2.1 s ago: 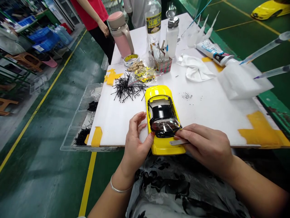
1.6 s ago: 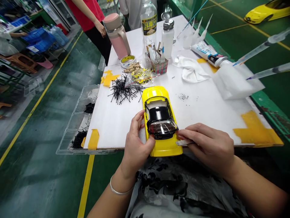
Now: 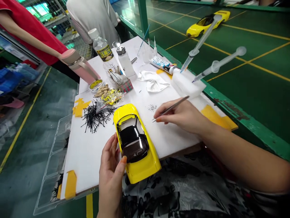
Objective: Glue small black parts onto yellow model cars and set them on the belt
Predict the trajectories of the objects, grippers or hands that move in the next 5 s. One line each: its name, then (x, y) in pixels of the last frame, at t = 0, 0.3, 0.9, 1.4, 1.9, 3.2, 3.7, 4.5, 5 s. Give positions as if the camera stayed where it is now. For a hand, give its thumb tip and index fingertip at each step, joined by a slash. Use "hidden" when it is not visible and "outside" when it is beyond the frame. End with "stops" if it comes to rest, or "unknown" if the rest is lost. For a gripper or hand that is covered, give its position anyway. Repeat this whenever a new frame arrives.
metal tweezers: (171, 108) (162, 113) (158, 115) (162, 113) (161, 113) (155, 119) (144, 123) (152, 120) (150, 123)
left hand: (123, 154)/(113, 138) (123, 154)/(113, 141) (118, 154)/(111, 147) (119, 155)/(111, 148) (119, 156)/(113, 149) (119, 157)/(115, 150) (120, 158)/(115, 151) (121, 158)/(119, 154) (120, 158)/(121, 155)
right hand: (156, 120)/(155, 119) (151, 121)/(149, 123) (149, 123)/(147, 124) (151, 122)/(150, 123) (151, 123)/(150, 124) (148, 131)/(146, 137) (144, 130)/(146, 135) (149, 128)/(150, 131) (148, 130)/(151, 134)

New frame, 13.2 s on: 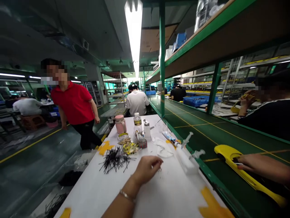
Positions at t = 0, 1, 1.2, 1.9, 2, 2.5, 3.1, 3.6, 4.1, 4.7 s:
metal tweezers: hidden hidden (144, 165) (168, 167) (173, 167) (197, 169) (203, 196) (196, 205) (175, 203) (173, 204)
glue syringe with purple tip: (197, 155) (197, 155) (197, 155) (193, 145) (198, 145) (188, 165) (199, 191) (184, 209) (164, 208) (163, 210)
left hand: (162, 162)/(163, 164) (109, 165)/(110, 165) (124, 164)/(121, 166) (126, 170)/(127, 165) (130, 179)/(133, 179) (146, 210)/(156, 198) (142, 206)/(150, 190) (144, 204)/(150, 183) (138, 171)/(142, 167) (139, 171)/(135, 166)

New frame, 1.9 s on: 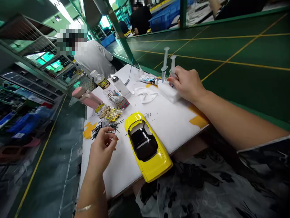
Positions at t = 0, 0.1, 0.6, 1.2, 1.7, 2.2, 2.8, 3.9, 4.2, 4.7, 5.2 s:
metal tweezers: (153, 109) (158, 106) (183, 90) (199, 113) (192, 128) (168, 142) (166, 144) (185, 125) (179, 123) (187, 102) (181, 111)
glue syringe with purple tip: (173, 68) (178, 64) (172, 92) (193, 111) (182, 139) (161, 153) (162, 153) (180, 133) (177, 134) (180, 109) (175, 114)
left hand: (116, 137)/(116, 133) (121, 143)/(126, 140) (146, 155)/(151, 142) (142, 154)/(142, 141) (141, 155)/(139, 136) (125, 132)/(126, 127) (125, 132)/(118, 131) (124, 133)/(123, 132) (124, 133)/(122, 132) (124, 134)/(121, 133) (123, 134)/(120, 133)
right hand: (167, 79)/(170, 81) (170, 74)/(171, 75) (165, 98)/(165, 90) (205, 95)/(194, 122) (190, 116)/(201, 150) (160, 139)/(159, 166) (158, 139)/(157, 168) (178, 119)/(180, 141) (168, 120)/(173, 145) (180, 87)/(186, 108) (178, 99)/(184, 112)

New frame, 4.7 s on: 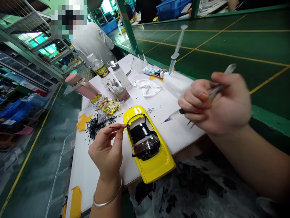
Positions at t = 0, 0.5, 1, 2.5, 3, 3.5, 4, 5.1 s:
yellow model car: (146, 142) (146, 142) (146, 142) (146, 142) (146, 142) (146, 142) (146, 141) (143, 134)
metal tweezers: (213, 94) (193, 106) (192, 107) hidden hidden (180, 160) (176, 166) hidden
glue syringe with purple tip: (197, 103) (184, 111) (183, 111) (190, 60) stops
thin black plastic strip: (116, 127) (115, 128) (116, 128) hidden (161, 179) (153, 153) (150, 152) hidden
left hand: (122, 129)/(120, 127) (121, 129)/(118, 128) (121, 129)/(119, 127) (154, 186)/(163, 180) (155, 184)/(157, 185) (129, 158)/(121, 146) (140, 155)/(125, 135) (153, 160)/(129, 131)
right hand: (206, 71)/(208, 102) (193, 91)/(196, 108) (191, 93)/(196, 110) (177, 170)/(174, 162) (166, 172)/(164, 173) (159, 149)/(157, 152) (160, 147)/(157, 151) unknown

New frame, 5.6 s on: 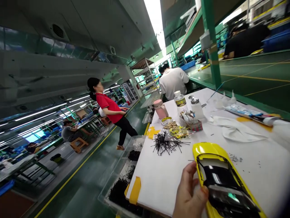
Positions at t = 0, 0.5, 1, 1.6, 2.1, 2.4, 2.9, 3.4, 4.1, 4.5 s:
yellow model car: (224, 182) (227, 196) (227, 197) (228, 197) (227, 199) (228, 198) (227, 196) stops
metal tweezers: hidden outside outside outside outside outside (253, 157) (239, 153) (233, 154) (274, 148)
left hand: (205, 190)/(195, 164) (212, 198)/(194, 165) (202, 188)/(189, 168) (203, 192)/(190, 173) (204, 199)/(190, 173) (205, 199)/(191, 174) (204, 191)/(193, 171) (204, 191)/(195, 172) (205, 194)/(196, 174) (204, 194)/(196, 175)

